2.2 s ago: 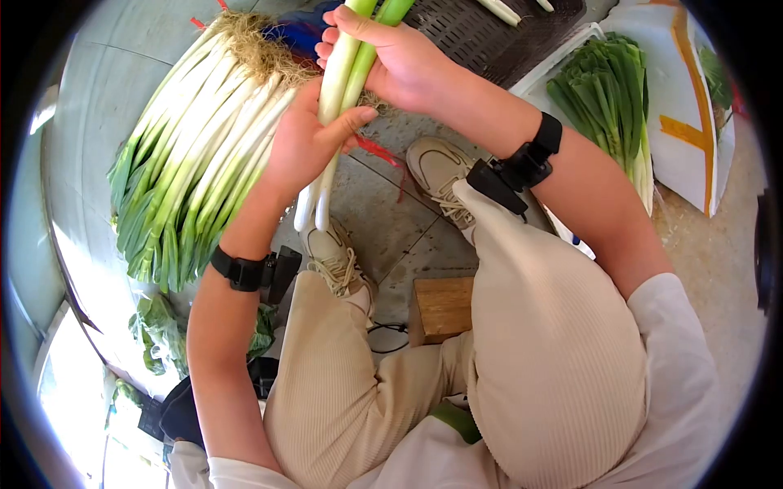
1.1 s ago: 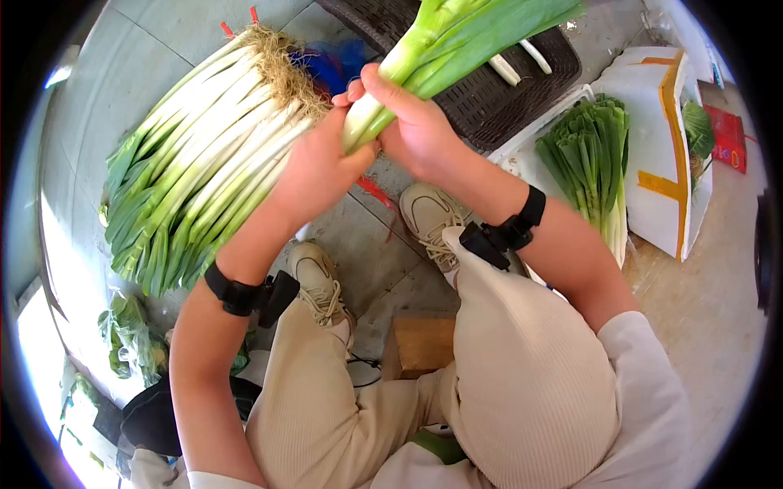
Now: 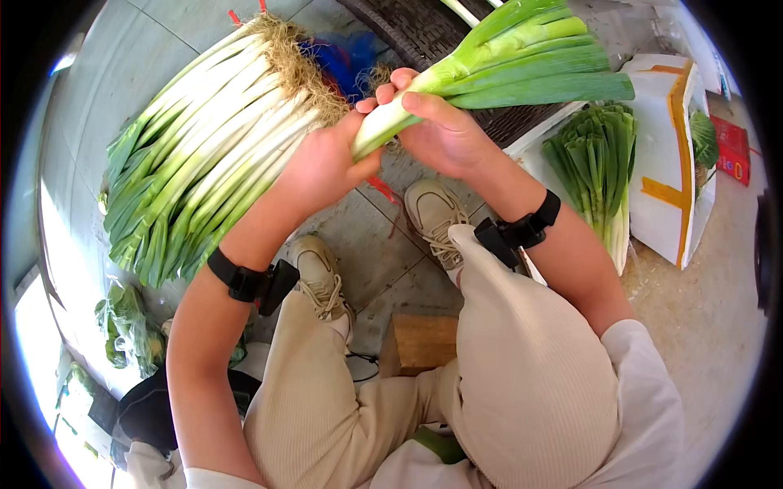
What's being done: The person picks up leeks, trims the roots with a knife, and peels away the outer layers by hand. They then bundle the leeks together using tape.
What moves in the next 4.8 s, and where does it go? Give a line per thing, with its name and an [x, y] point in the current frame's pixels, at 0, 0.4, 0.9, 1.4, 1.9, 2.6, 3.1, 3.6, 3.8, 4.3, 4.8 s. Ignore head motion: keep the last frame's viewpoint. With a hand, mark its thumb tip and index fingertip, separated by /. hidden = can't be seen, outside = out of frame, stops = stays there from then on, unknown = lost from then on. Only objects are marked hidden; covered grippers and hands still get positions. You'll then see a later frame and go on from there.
pair of trimmed leeks: [410, 105] [411, 110] [326, 81] [291, 108] [301, 111] [280, 118] [271, 119] [264, 121] [258, 123] [244, 131] [265, 135]
left hand: [377, 153]/[368, 121] [379, 155]/[371, 129] [359, 89]/[353, 87] [288, 57]/[289, 68] [299, 55]/[298, 69] [297, 64]/[288, 66] [255, 55]/[248, 70] [242, 65]/[237, 78] [247, 65]/[240, 83] [239, 69]/[235, 83] [258, 83]/[255, 93]
right hand: [409, 94]/[408, 83] [429, 86]/[395, 85] [381, 119]/[348, 114] [338, 186]/[333, 205] [340, 190]/[337, 211] [545, 176]/[537, 187] [545, 198]/[547, 192] [554, 206]/[553, 207] [552, 212]/[552, 213] [552, 211]/[554, 212] [554, 195]/[556, 193]

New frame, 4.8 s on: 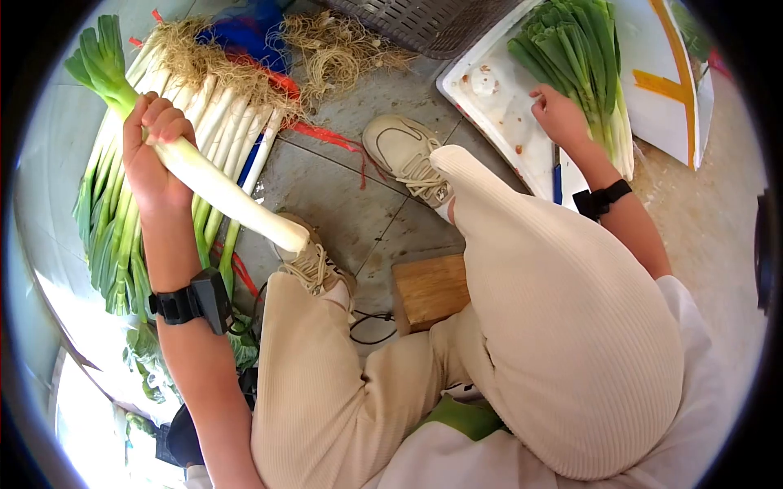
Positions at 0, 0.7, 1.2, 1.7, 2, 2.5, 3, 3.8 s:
pair of trimmed leeks: [169, 144] [204, 143] [231, 78] [387, 30] [417, 37] [378, 44] [345, 65] [376, 51]
roll of clear tape: hidden [549, 126] [552, 74] [490, 56] [490, 57] [439, 62] [415, 55] [446, 44]
left hand: [142, 101]/[143, 111] [197, 97]/[199, 95] [272, 44]/[256, 46] [451, 39]/[412, 24] [476, 41]/[440, 23] [431, 50]/[403, 38] [386, 39]/[376, 43] [410, 27]/[399, 31]
right hand: [536, 99]/[538, 96] [543, 127]/[554, 127] [571, 77]/[559, 78] [510, 80]/[479, 43] [527, 76]/[484, 46] [506, 64]/[513, 34] [440, 88]/[459, 37] [483, 60]/[506, 31]

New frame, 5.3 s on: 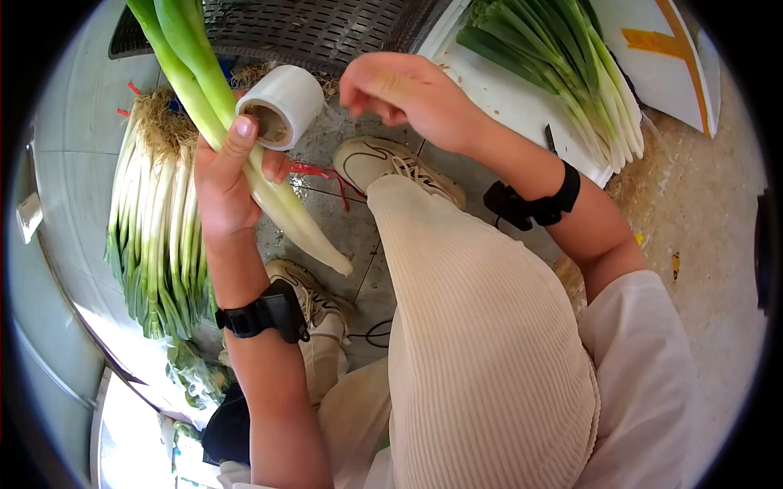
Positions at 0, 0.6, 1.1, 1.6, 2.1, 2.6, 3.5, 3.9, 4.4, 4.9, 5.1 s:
pair of trimmed leeks: [226, 132] [223, 136] [208, 137] [207, 137] [221, 136] [242, 121] [258, 109] [256, 107] [284, 123] [282, 127] [278, 129]
roll of clear tape: [280, 108] [272, 101] [254, 107] [252, 109] [259, 95] [302, 80] [297, 97] [305, 94] [328, 111] [333, 127] [327, 127]
left hand: [241, 110]/[249, 92] [243, 111]/[249, 96] [212, 120]/[232, 104] [192, 126]/[239, 98] [218, 108]/[256, 99] [251, 95]/[268, 104] [227, 101]/[276, 112] [222, 103]/[276, 114] [242, 107]/[306, 131] [231, 118]/[303, 90] [230, 111]/[285, 84]
right hand: [344, 86]/[346, 102] [325, 118]/[325, 120] [336, 110]/[328, 92] [296, 127]/[281, 84] [288, 138]/[278, 104] [290, 101]/[297, 72] [266, 111]/[312, 84] [296, 123]/[338, 89] [308, 140]/[251, 82] [309, 148]/[276, 125] [305, 149]/[268, 125]

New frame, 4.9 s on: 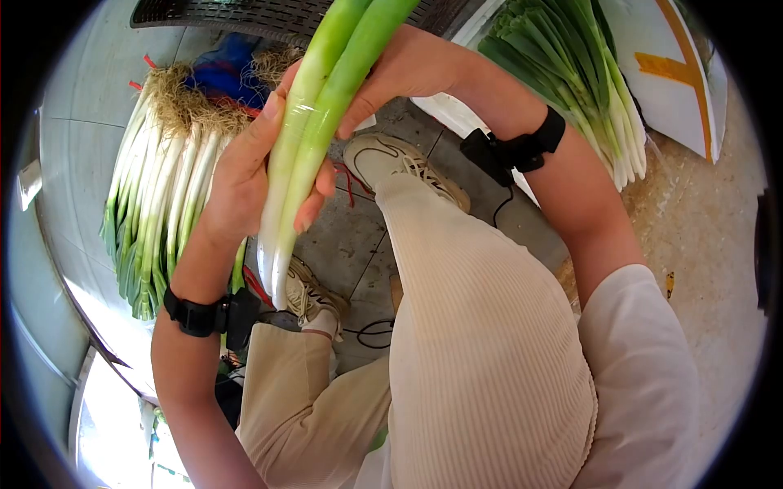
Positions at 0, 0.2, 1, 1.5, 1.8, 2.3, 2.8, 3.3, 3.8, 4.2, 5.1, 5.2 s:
pair of trimmed leeks: [311, 108] [307, 109] [296, 86] [294, 76] [288, 81] [301, 83] [311, 75] [312, 60] [283, 74] [312, 84] [325, 61] [327, 67]
roll of clear tape: [361, 114] [358, 113] [344, 94] [340, 89] [333, 92] [345, 76] [367, 86] [358, 84] [356, 74] [354, 73] [359, 94] [359, 99]
left hand: [262, 90]/[336, 74] [263, 82]/[316, 66] [310, 116]/[291, 71] [301, 106]/[290, 65] [290, 113]/[288, 77] [284, 106]/[323, 97] [332, 125]/[322, 102] [309, 87]/[305, 60] [262, 98]/[284, 101] [267, 91]/[323, 102] [327, 99]/[304, 57] [325, 104]/[305, 61]
right hand: [335, 131]/[303, 105] [333, 131]/[298, 103] [315, 99]/[296, 73] [308, 100]/[303, 68] [334, 120]/[310, 71] [326, 109]/[275, 52] [328, 102]/[306, 72] [325, 86]/[324, 57] [344, 90]/[338, 38] [334, 76]/[302, 44] [331, 81]/[319, 56] [337, 85]/[326, 59]

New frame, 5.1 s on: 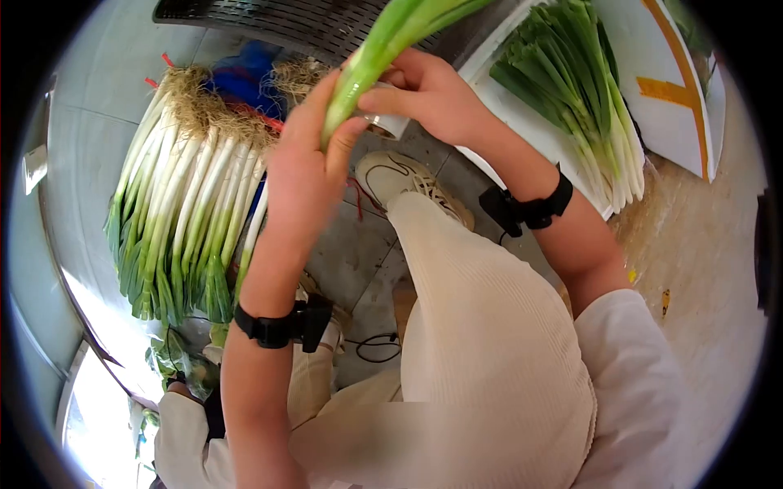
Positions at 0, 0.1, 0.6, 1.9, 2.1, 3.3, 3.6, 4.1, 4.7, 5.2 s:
pair of trimmed leeks: [355, 79] [356, 85] [351, 83] [356, 65] [346, 66] [339, 60] [326, 59] [323, 68] [354, 72] [351, 65]
roll of clear tape: [385, 114] [384, 118] [380, 100] [360, 114] [351, 113] [371, 88] [368, 82] [374, 79] [392, 87] [390, 85]
left hand: [355, 116]/[334, 73] [353, 121]/[335, 77] [324, 120]/[332, 108] [333, 130]/[315, 67] [324, 134]/[306, 75] [334, 120]/[307, 57] [308, 108]/[298, 51] [322, 127]/[294, 86] [344, 129]/[334, 91] [326, 129]/[315, 64]
right hand: [361, 99]/[349, 74] [365, 104]/[354, 76] [371, 109]/[339, 59] [347, 100]/[328, 64] [342, 108]/[325, 77] [356, 74]/[344, 55] [347, 65]/[335, 41] [362, 86]/[349, 43] [366, 82]/[352, 74] [360, 61]/[353, 62]

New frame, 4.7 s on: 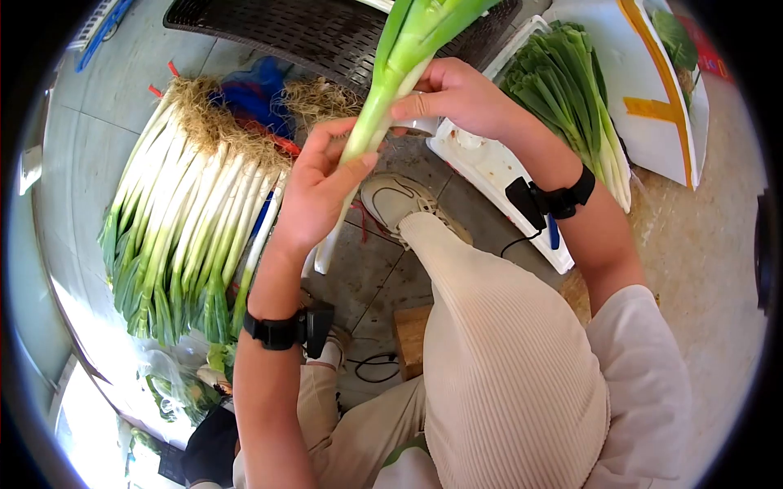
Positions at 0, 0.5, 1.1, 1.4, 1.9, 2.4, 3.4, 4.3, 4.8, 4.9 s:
pair of trimmed leeks: [382, 98] [380, 91] [367, 99] [388, 111] [390, 90] [366, 88] [387, 100] [387, 115] [373, 105] [370, 103]
roll of clear tape: [416, 115] [417, 113] [406, 117] [420, 119] [416, 116] [399, 123] [414, 126] [415, 123] [406, 133] [404, 135]
left hand: [373, 153]/[361, 115] [348, 151]/[346, 87] [339, 166]/[324, 104] [363, 179]/[352, 111] [378, 150]/[360, 95] [357, 124]/[343, 110] [403, 138]/[368, 87] [376, 165]/[374, 111] [404, 119]/[370, 113] [409, 115]/[364, 116]
right hand: [394, 109]/[377, 99] [392, 89]/[381, 88] [394, 124]/[375, 94] [400, 137]/[363, 79] [395, 119]/[378, 100] [391, 129]/[366, 112] [395, 121]/[376, 99] [400, 129]/[366, 91] [383, 123]/[369, 107] [380, 120]/[368, 102]

